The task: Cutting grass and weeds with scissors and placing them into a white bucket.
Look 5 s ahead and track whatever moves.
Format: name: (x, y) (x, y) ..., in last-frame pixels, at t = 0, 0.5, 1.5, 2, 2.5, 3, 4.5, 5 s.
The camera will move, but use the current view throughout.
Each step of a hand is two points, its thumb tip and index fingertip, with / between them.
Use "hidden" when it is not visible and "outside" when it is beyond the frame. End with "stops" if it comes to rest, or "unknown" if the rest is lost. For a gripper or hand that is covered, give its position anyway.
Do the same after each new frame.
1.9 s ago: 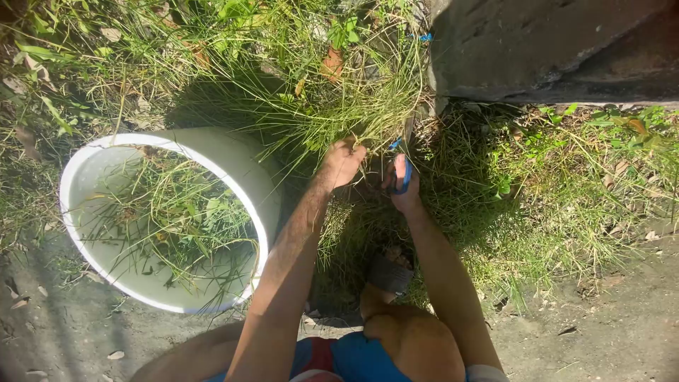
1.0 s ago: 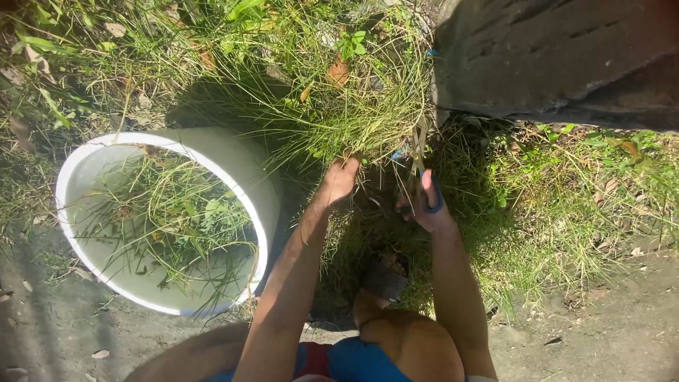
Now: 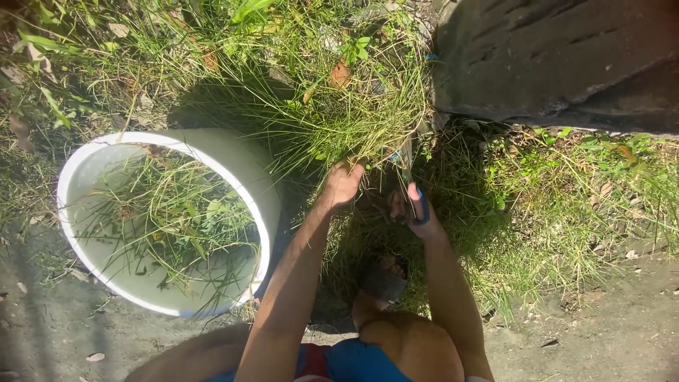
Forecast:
blue-handled scissors: (410, 186) (383, 198) (385, 189) (380, 172) (389, 207) (380, 216) (407, 160) (376, 179)
bunch of long grass: (353, 138) (353, 126) (346, 122) (343, 126) (351, 150) (342, 150) (209, 191) (199, 212)
left hand: (358, 163)/(355, 161) (360, 155)/(363, 158) (339, 142)/(357, 142) (349, 154)/(353, 161) (349, 181)/(332, 186) (343, 176)/(337, 174) (183, 213)/(185, 194) (212, 299)/(203, 233)
right hand: (414, 184)/(394, 195) (386, 194)/(361, 200) (387, 189)/(367, 199) (378, 169)/(367, 178) (390, 210)/(374, 221) (384, 217)/(368, 229) (416, 189)/(403, 198) (382, 215)/(371, 201)

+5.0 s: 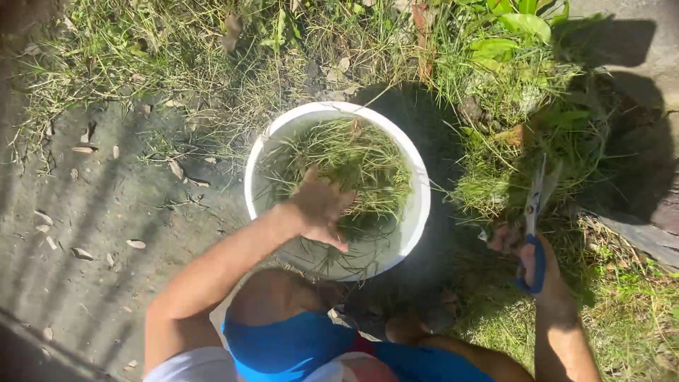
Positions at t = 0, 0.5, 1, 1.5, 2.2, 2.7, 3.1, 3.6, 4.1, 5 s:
blue-handled scissors: (532, 218) (592, 240) (564, 210) (456, 199) (464, 283) (484, 301) (510, 233) (517, 203) (492, 242) (479, 210)
white plastic bucket: (337, 191) (337, 191) (337, 191) (364, 188) (293, 132) stops
bunch of grass and leafy weeds: hidden hidden hidden hidden hidden hidden (508, 166) (502, 160) (482, 168) (468, 168)
left hand: (345, 253)/(349, 193) (490, 212)/(501, 197) (315, 196)/(317, 180) (282, 180)/(254, 165) (353, 150)/(374, 112) (549, 170)/(568, 145) (524, 192)/(491, 192) (519, 180)/(499, 185) (487, 180)/(483, 178) (469, 180)/(476, 181)
right hand: (533, 250)/(505, 234) (592, 263)/(568, 233) (559, 235)/(538, 217) (427, 219)/(449, 213) (469, 300)/(478, 284) (478, 308)/(475, 307) (517, 236)/(486, 232) (518, 204)/(492, 202) (492, 249)/(472, 243) (478, 207)/(468, 215)

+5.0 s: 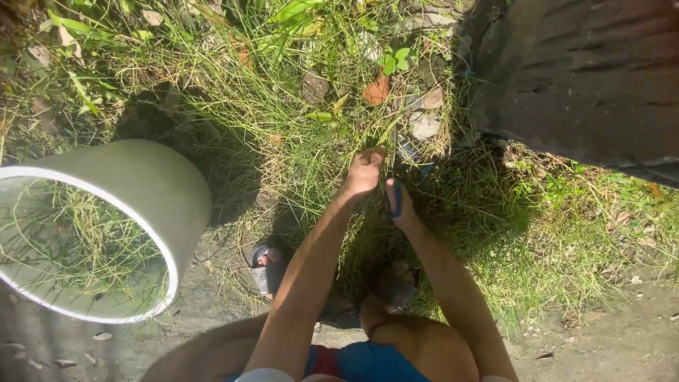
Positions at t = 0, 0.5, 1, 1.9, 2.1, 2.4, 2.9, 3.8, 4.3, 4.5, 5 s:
blue-handled scissors: (395, 183) (405, 186) (386, 178) (423, 257) (422, 264) (456, 249) (516, 235) (386, 132) (455, 210) (509, 248) (459, 210)
bunch of grass and leafy weeds: (368, 143) (359, 143) (355, 148) (332, 180) (336, 166) (389, 168) (393, 205) (324, 249) (317, 170) (332, 150) (361, 126)
left hand: (374, 155)/(383, 153) (357, 145)/(366, 136) (357, 150)/(367, 151) (319, 194)/(313, 198) (328, 194)/(316, 197) (371, 186)/(377, 174) (385, 220)/(380, 218) (325, 271)/(317, 269) (319, 193)/(323, 188) (342, 168)/(351, 158) (377, 101)/(409, 51)
right hand: (392, 180)/(386, 191) (418, 191)/(386, 203) (382, 176)/(377, 178) (415, 269)/(412, 262) (414, 279)/(419, 266) (442, 268)/(471, 267) (494, 249)/(543, 252) (380, 132)/(373, 152) (450, 218)/(443, 221) (503, 257)/(490, 251) (459, 221)/(443, 220)

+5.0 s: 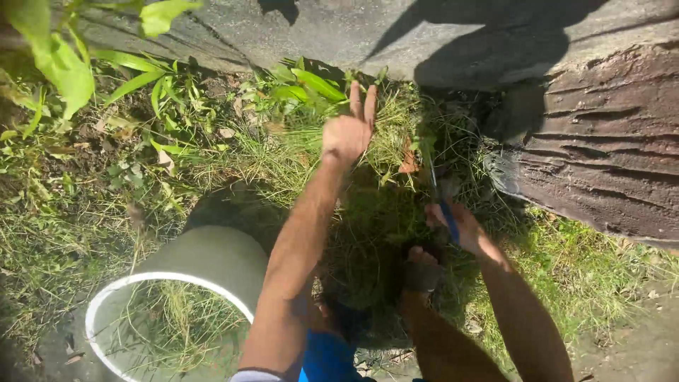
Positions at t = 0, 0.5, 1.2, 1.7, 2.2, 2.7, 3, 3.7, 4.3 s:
blue-handled scissors: (440, 199) (377, 178) (381, 182) (394, 216) (405, 222) (449, 253) (477, 260) (391, 275) (373, 244)
bunch of grass and leafy weeds: (345, 138) (321, 178) (328, 185) (324, 201) (326, 198) (370, 162) (351, 166) (320, 207) (317, 199)
left hand: (353, 116)/(369, 78) (328, 185)/(324, 190) (325, 202)/(323, 212) (321, 224)/(322, 223) (330, 218)/(331, 200) (369, 156)/(369, 159) (358, 166)/(354, 167) (321, 219)/(334, 204) (329, 212)/(334, 200)
right hand: (442, 208)/(430, 213) (380, 177)/(363, 194) (376, 186)/(373, 199) (392, 219)/(383, 233) (400, 224)/(399, 233) (443, 261)/(440, 266) (482, 276)/(484, 275) (392, 292)/(383, 286) (375, 245)/(357, 256)

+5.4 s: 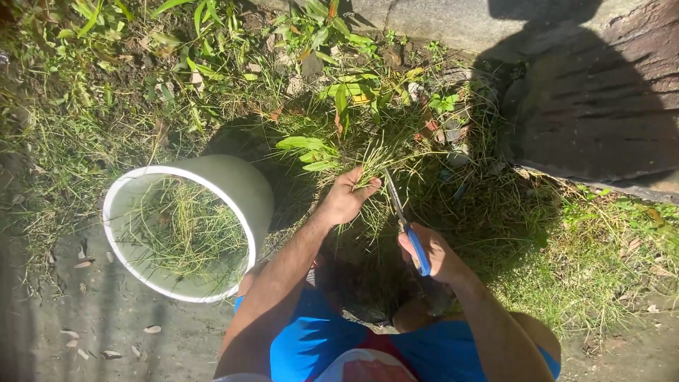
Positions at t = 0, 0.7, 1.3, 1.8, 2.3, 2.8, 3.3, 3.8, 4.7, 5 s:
blue-handled scissors: (405, 225) (419, 229) (457, 223) (342, 139) (327, 125) (325, 143) (518, 146) (487, 180) (462, 151) (517, 144)
bunch of grass and leafy weeds: (355, 168) (347, 154) (369, 208) (375, 221) (367, 223) (381, 228) (430, 224) (383, 180) (401, 183) (355, 176)
left hand: (377, 182)/(378, 179) (371, 168)/(371, 166) (356, 213)/(359, 196) (370, 226)/(377, 211) (374, 216)/(375, 215) (385, 229)/(384, 226) (428, 248)/(424, 244) (396, 196)/(388, 184) (417, 200)/(416, 188) (361, 170)/(359, 170)
right hand: (401, 237)/(405, 250) (432, 249)/(407, 253) (454, 227)/(441, 238) (339, 161)/(353, 155) (335, 142)/(338, 143) (334, 154)/(344, 154) (493, 163)/(494, 163) (465, 206)/(464, 188) (437, 167)/(439, 168) (489, 154)/(490, 164)

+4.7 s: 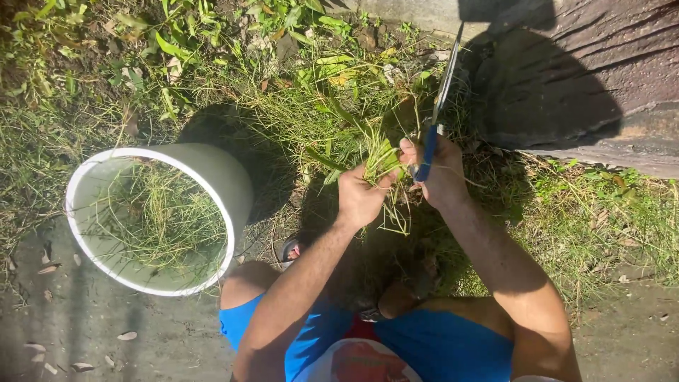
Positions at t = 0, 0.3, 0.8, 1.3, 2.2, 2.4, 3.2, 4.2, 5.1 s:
blue-handled scissors: (434, 127) (483, 118) (514, 149) (511, 230) (352, 174) (259, 178) (176, 134) (430, 261) (381, 193)
bunch of grass and leafy weeds: (379, 159) (334, 155) (300, 123) (322, 94) (171, 219) (134, 241) stops
left hand: (394, 173)/(392, 163) (339, 149)/(337, 151) (312, 130)/(310, 128) (345, 97)/(343, 93) (181, 246)/(136, 246) (130, 236)/(75, 220) (57, 256)/(73, 235) (395, 193)/(382, 136) (343, 174)/(342, 184)
right hand: (412, 144)/(414, 145) (458, 128)/(459, 138) (501, 160)/(507, 166) (504, 250)/(518, 255) (359, 189)/(373, 184) (271, 196)/(274, 190) (180, 161)/(183, 149) (423, 266)/(420, 270) (382, 198)/(368, 200)

